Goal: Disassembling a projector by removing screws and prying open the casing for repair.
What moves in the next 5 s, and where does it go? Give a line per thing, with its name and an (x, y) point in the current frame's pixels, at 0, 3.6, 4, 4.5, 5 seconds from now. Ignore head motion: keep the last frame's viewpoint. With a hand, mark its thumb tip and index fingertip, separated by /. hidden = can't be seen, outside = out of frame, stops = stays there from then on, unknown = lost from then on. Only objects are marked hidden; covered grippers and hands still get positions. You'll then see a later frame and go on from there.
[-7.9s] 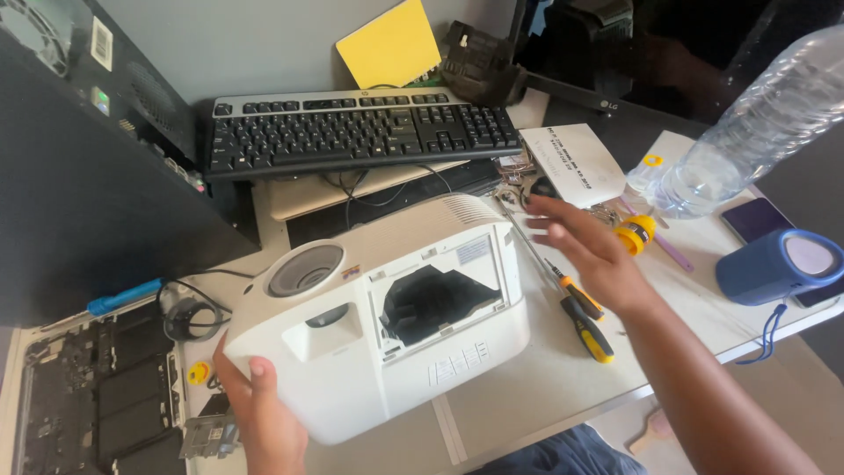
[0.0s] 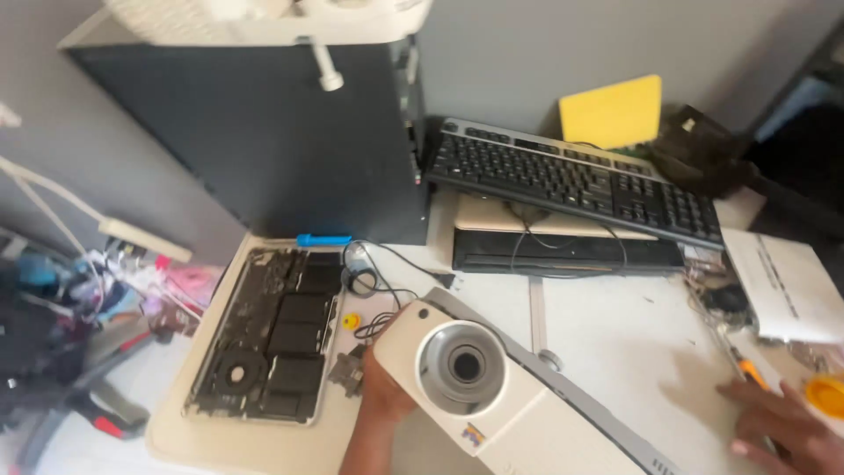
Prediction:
white ViewSonic projector: (527, 409) (534, 398) (532, 369) stops
left hand: outside/(424, 420) (428, 379)/(423, 365) (458, 408)/(387, 335) (477, 341)/(481, 300) (485, 325)/(479, 325)
right hand: (730, 447)/(742, 453) (693, 416)/(657, 349) (631, 375)/(635, 318) (597, 335)/(627, 341) (552, 322)/(621, 330)

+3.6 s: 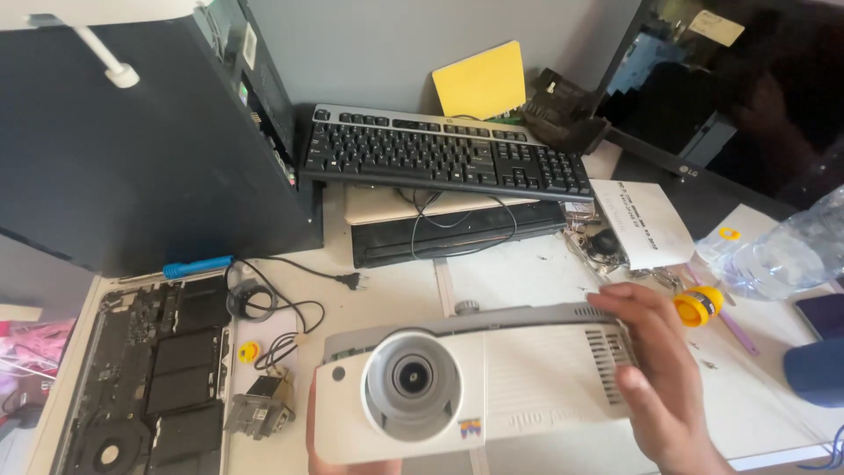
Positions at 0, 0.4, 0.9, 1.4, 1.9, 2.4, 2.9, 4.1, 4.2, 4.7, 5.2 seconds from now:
white ViewSonic projector: (477, 380) (473, 350) (473, 355) (478, 352) (477, 352) (470, 355) (470, 354) (485, 369) (487, 369) (480, 361) (479, 356)
left hand: (370, 382)/(363, 368) (406, 405)/(320, 344) (408, 337)/(407, 293) (419, 315)/(412, 317) (413, 316)/(409, 325) (403, 332)/(381, 323) (394, 315)/(380, 326) (405, 339)/(374, 348) (407, 339)/(379, 345) (321, 356)/(331, 345) (313, 361)/(317, 327)
right hand: (622, 370)/(586, 308) (565, 338)/(563, 281) (529, 305)/(559, 305) (487, 299)/(552, 294) (486, 297)/(558, 301) (489, 288)/(574, 305) (593, 304)/(633, 326) (592, 295)/(660, 320) (593, 294)/(661, 320) (598, 301)/(657, 324) (634, 311)/(623, 303)

